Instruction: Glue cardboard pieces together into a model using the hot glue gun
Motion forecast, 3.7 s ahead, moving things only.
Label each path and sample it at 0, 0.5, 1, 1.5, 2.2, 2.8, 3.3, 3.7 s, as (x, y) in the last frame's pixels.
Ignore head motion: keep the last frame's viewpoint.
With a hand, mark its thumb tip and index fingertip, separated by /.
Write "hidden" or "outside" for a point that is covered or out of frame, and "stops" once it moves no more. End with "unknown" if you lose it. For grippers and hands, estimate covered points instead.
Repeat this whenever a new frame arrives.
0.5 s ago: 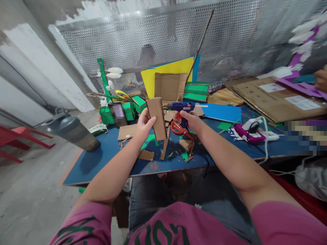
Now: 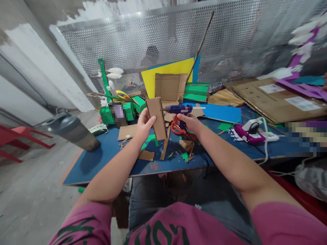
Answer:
folded brown cardboard box piece: (156, 118) (155, 117) (151, 116) (150, 115) (148, 112) (148, 111) (150, 113) (150, 119)
blue hot glue gun: (180, 110) (178, 113) (179, 113) (179, 112) (178, 112) (177, 111) (176, 112) (174, 114)
left hand: (155, 117)/(154, 109) (152, 115)/(152, 108) (143, 112)/(149, 109) (143, 110)/(149, 109) (143, 110)/(144, 108) (143, 109)/(146, 108) (146, 109)/(148, 109) (149, 110)/(152, 112)

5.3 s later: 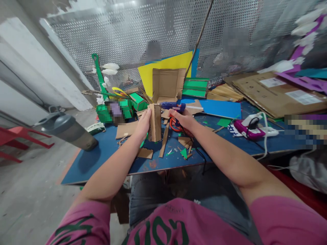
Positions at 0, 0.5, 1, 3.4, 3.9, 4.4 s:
blue hot glue gun: (174, 107) (175, 107) (175, 108) (172, 111) (171, 114) (171, 116)
right hand: (169, 109)/(169, 116) (170, 109)/(172, 117) (170, 111)/(172, 116) (168, 115)/(168, 120) (167, 118)/(166, 119) (167, 120)/(165, 120)

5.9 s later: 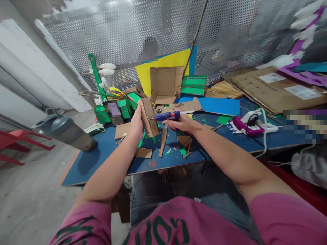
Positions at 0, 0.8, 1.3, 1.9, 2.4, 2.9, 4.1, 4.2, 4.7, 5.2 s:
folded brown cardboard box piece: (149, 118) (146, 117) (147, 116) (146, 116) (144, 115) (142, 115) (146, 117) (149, 118) (150, 113) (150, 108)
blue hot glue gun: (169, 116) (167, 120) (167, 120) (167, 121) (167, 122) (166, 123) (169, 115) (170, 110) (174, 105) (178, 100)
left hand: (140, 105)/(147, 104) (136, 104)/(146, 104) (137, 104)/(146, 104) (136, 104)/(145, 104) (133, 104)/(143, 104) (131, 103)/(142, 104) (136, 104)/(145, 105) (139, 105)/(148, 106) (141, 105)/(143, 107) (142, 106)/(137, 108)
right hand: (163, 123)/(166, 122) (164, 127)/(171, 126) (164, 126)/(167, 127) (164, 127)/(167, 128) (165, 129)/(168, 129) (165, 131)/(169, 130) (165, 121)/(165, 123) (166, 115)/(166, 120) (169, 107)/(168, 114) (173, 99)/(172, 106)

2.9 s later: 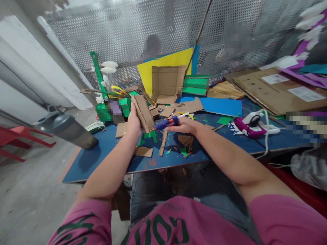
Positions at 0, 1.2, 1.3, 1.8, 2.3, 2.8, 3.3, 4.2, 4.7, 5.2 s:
folded brown cardboard box piece: (144, 114) (147, 115) (150, 117) (151, 111) (151, 107) (152, 106) (155, 106) (159, 109) (152, 105) (150, 102)
blue hot glue gun: (168, 122) (170, 114) (171, 109) (176, 105) (180, 99) (183, 97) (185, 96) (187, 95) (180, 101) (172, 111)
left hand: (133, 102)/(143, 102) (137, 102)/(147, 104) (140, 103)/(149, 104) (142, 103)/(144, 105) (143, 104)/(138, 106) (141, 107)/(136, 102) (138, 103)/(144, 103) (143, 106)/(153, 104) (135, 103)/(146, 100) (142, 106)/(143, 100)
right hand: (166, 130)/(169, 130) (167, 121)/(166, 123) (167, 114)/(167, 119) (170, 106)/(169, 113) (175, 98)/(173, 105) (187, 90)/(175, 103) (190, 90)/(178, 103) (189, 88)/(180, 101) (174, 104)/(172, 107) unknown

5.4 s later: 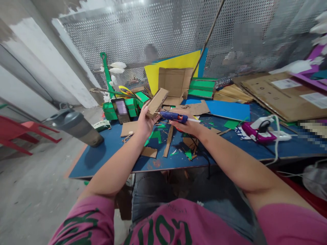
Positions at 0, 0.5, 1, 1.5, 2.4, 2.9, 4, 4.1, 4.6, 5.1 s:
blue hot glue gun: (175, 117) (175, 117) (176, 115) (178, 111) (181, 108) (184, 105) stops
right hand: (169, 123)/(172, 122) (168, 122)/(171, 122) (170, 120)/(169, 118) (172, 116)/(170, 113) (175, 112)/(173, 113) (178, 109)/(176, 112) (179, 108)/(175, 112) (179, 109)/(175, 113) (180, 111)/(176, 115) (180, 108)/(177, 112)

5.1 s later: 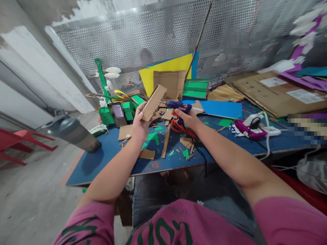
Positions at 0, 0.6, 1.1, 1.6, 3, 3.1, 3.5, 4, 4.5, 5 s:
blue hot glue gun: (180, 106) (182, 103) (184, 101) (186, 100) (181, 105) (180, 106) (182, 104) (179, 108) (173, 116) (173, 115)
right hand: (175, 109)/(172, 114) (177, 105)/(175, 109) (178, 104)/(176, 108) (181, 102)/(177, 106) (176, 108)/(173, 111) (175, 109)/(173, 112) (177, 106)/(174, 110) (173, 111)/(172, 112) (166, 123)/(167, 122) (167, 121)/(166, 119)

